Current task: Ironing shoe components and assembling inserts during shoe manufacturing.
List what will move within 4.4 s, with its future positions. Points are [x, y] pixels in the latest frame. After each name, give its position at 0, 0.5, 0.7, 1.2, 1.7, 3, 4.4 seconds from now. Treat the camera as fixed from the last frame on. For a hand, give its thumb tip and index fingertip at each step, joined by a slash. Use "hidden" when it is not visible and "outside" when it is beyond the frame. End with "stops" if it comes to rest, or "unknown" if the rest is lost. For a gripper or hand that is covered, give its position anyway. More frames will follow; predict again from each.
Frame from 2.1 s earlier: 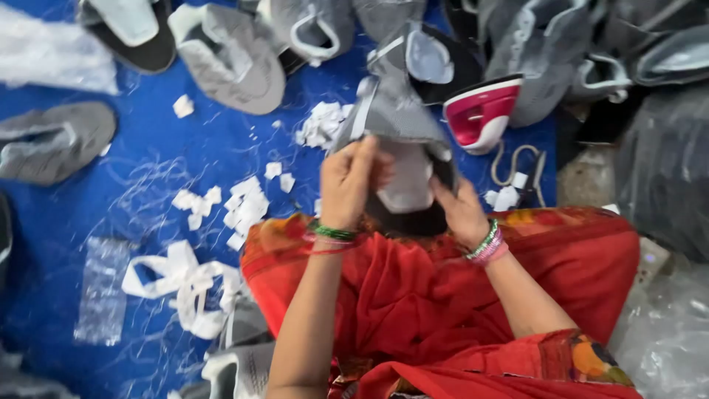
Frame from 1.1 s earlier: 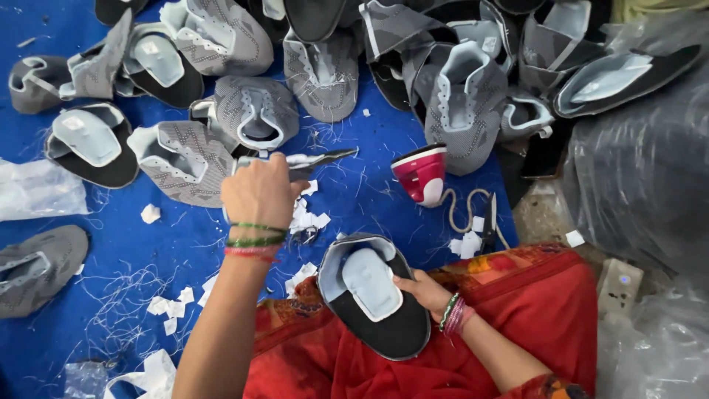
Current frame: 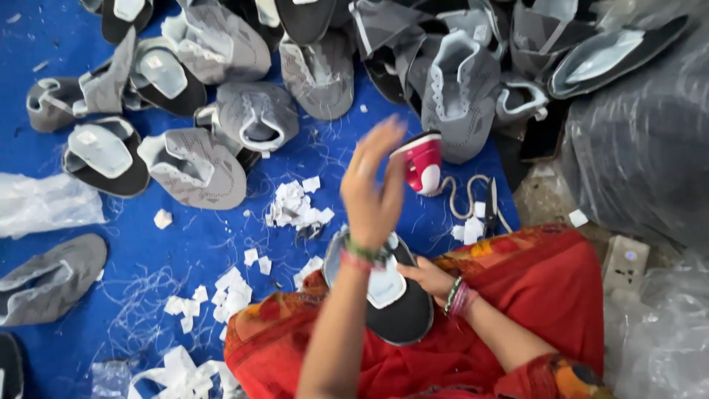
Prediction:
pink and white iron: [421, 163] [421, 163] [421, 163] [421, 163] [421, 163] [421, 163] [396, 197]
gray shoe upper with black lining: [385, 290] [359, 259] [378, 267] [377, 264] [364, 270] [367, 280] [371, 270]
small white label: hidden hidden hidden hidden [283, 205] [367, 216] hidden
left hand: [397, 153]/[401, 131] [343, 257]/[341, 246] [371, 265]/[359, 264] [304, 219]/[303, 213] [288, 205]/[288, 204] [366, 217]/[360, 212] [371, 245]/[367, 224]
right hand: [396, 266]/[384, 264] [394, 236]/[371, 240] [405, 233]/[405, 217] [374, 297]/[351, 271] [367, 288]/[344, 264] [375, 257]/[374, 219] [364, 222]/[382, 210]

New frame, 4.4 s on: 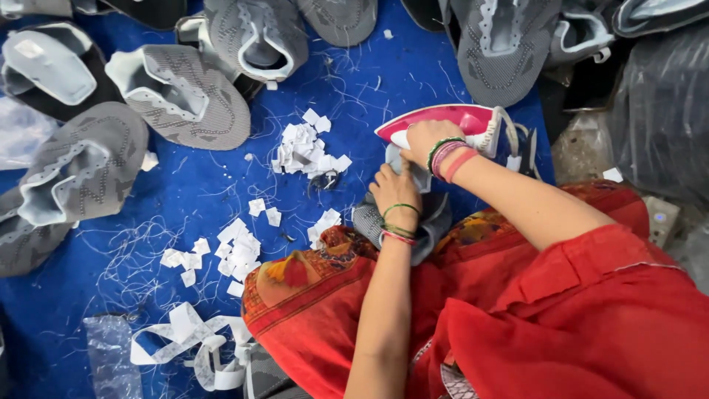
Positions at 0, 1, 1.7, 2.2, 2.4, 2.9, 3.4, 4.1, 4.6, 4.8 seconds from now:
pink and white iron: [443, 129] [439, 149] [420, 141] [426, 78] [450, 79] [434, 108] [448, 123] [431, 74] stops
gray shoe upper with black lining: [404, 208] [397, 213] [399, 211] [402, 206] [404, 205] outside hidden hidden hidden hidden
gray shoe upper with black lining: [85, 164] [85, 164] [85, 164] [85, 164] [85, 164] [85, 164] [85, 164] [83, 177] [213, 179] [353, 193]
left hand: [407, 183]/[404, 161] [444, 204]/[418, 190] [440, 207]/[416, 192] [436, 210]/[419, 194] [440, 206]/[422, 189] outside [366, 381]/[368, 381] [81, 197]/[25, 206] [196, 189]/[170, 201] [339, 174]/[320, 162]
right hand: [402, 157]/[421, 146] [407, 169]/[429, 155] [394, 146]/[416, 133] [408, 92]/[438, 83] [444, 87]/[456, 84] [429, 122]/[441, 113] [449, 125]/[459, 116] [459, 200]/[459, 192] [368, 246]/[360, 194] [371, 231]/[369, 183]

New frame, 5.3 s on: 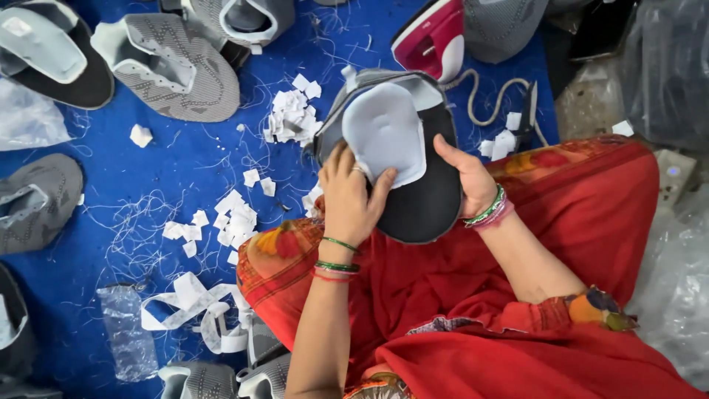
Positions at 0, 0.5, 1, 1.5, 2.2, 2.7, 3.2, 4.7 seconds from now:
gray shoe upper with black lining: [390, 153] [399, 179] [401, 177] [404, 175] [405, 177] [401, 176] [398, 175] [398, 184]
small white label: hidden hidden hidden [473, 134] [451, 152] [453, 139] [436, 136] [407, 127]
left hand: [389, 171]/[369, 146] [418, 154]/[397, 137] [425, 165]/[405, 153] [426, 163]/[407, 154] [427, 164]/[407, 153] [422, 163]/[401, 153] [423, 164]/[405, 155] [416, 152]/[403, 127]
right hand: [439, 137]/[404, 145] [409, 207]/[406, 185] [481, 151]/[483, 138] [481, 139]/[480, 136] [449, 158]/[456, 147] [456, 141]/[453, 135] [438, 133]/[439, 125] [412, 128]/[415, 127]

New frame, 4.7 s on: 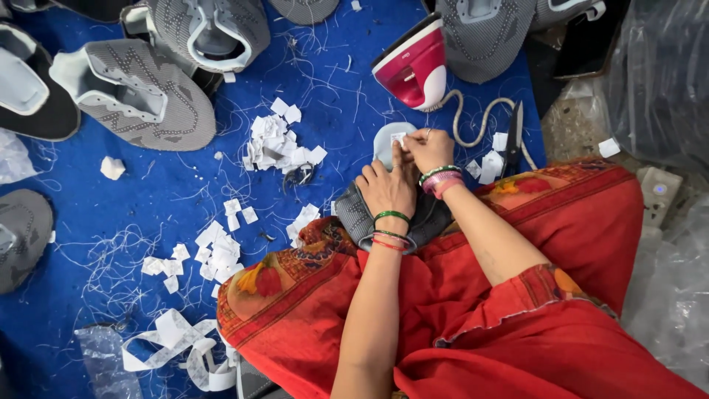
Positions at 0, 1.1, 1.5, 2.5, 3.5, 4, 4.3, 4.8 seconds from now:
pink and white iron: [412, 64] [440, 115] [422, 97] [421, 102] [455, 112] [418, 99] [411, 43] [424, 73]
gray shoe upper with black lining: [391, 197] [395, 197] [389, 192] [393, 195] [393, 190] [391, 193] [391, 193] outside
small white label: [400, 140] [398, 134] [397, 132] [397, 132] [397, 132] [397, 132] [397, 132] outside
left hand: [408, 166]/[395, 141] [409, 167]/[399, 136] [442, 193]/[409, 165] [443, 195]/[411, 168] [442, 193]/[411, 165] [443, 197]/[411, 169] [440, 199]/[411, 170] outside
right hand: [405, 140]/[407, 139] [402, 141]/[419, 115] [383, 125]/[405, 85] [383, 131]/[399, 100] [420, 139]/[434, 113] [384, 118]/[401, 82] [409, 54]/[437, 38] [433, 96]/[456, 74]

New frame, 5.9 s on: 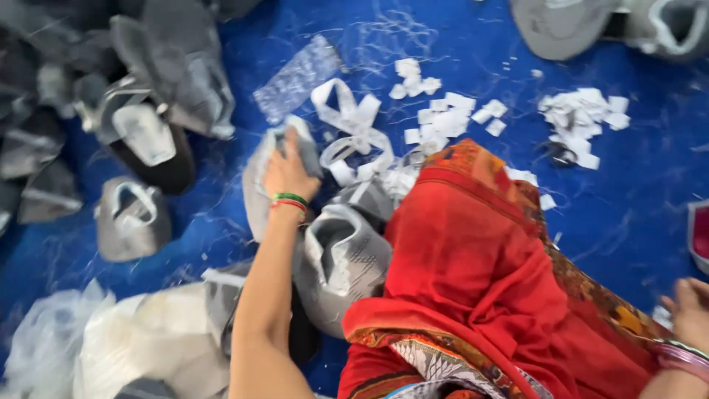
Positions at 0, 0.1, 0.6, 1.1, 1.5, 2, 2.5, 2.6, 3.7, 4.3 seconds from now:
pink and white iron: [699, 233] [699, 233] [699, 233] [699, 233] [699, 233] [699, 233] [699, 233] [699, 233] [699, 233] [680, 236]
gray shoe upper with black lining: [279, 177] [283, 112] [652, 169] [660, 231] [594, 214] [595, 220] [594, 226] [591, 227] [573, 230] [575, 231]
small white label: hidden hidden hidden hidden hidden hidden [652, 239] [646, 208] [649, 200] [646, 206]
left hand: [327, 183]/[297, 126] [325, 131]/[287, 80] [600, 104]/[607, 104] [667, 210]/[642, 205] [629, 226]/[642, 197] [635, 238]/[635, 215] [636, 246]/[631, 227] [629, 239]/[629, 225] [617, 225]/[640, 196] [615, 231]/[643, 203]
right hand: [679, 289]/[684, 285] [663, 284]/[669, 281] outside/[692, 198] outside [599, 268]/[604, 258] outside/[708, 309] [666, 246]/[667, 242] [651, 216]/[653, 213] [675, 255]/[691, 271] outside

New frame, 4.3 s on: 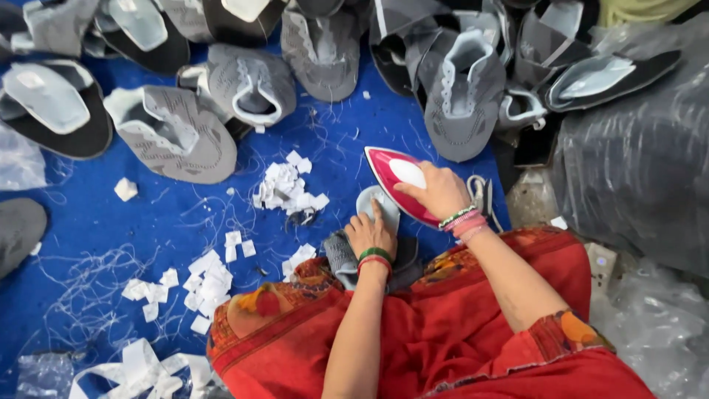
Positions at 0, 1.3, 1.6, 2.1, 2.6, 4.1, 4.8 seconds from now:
pink and white iron: [408, 185] [412, 193] [410, 173] [405, 186] [413, 196] [425, 135] [431, 144]
left hand: [383, 225]/[373, 197] [428, 255]/[394, 220] [428, 255]/[394, 222] [428, 254]/[395, 220] [427, 253]/[395, 219] [427, 252]/[394, 219] [427, 245]/[393, 214]
right hand: [397, 184]/[422, 172] [384, 202]/[400, 186] [376, 189]/[391, 172] [377, 195]/[394, 177] [385, 202]/[401, 183] [423, 147]/[442, 144] [395, 203]/[394, 196]

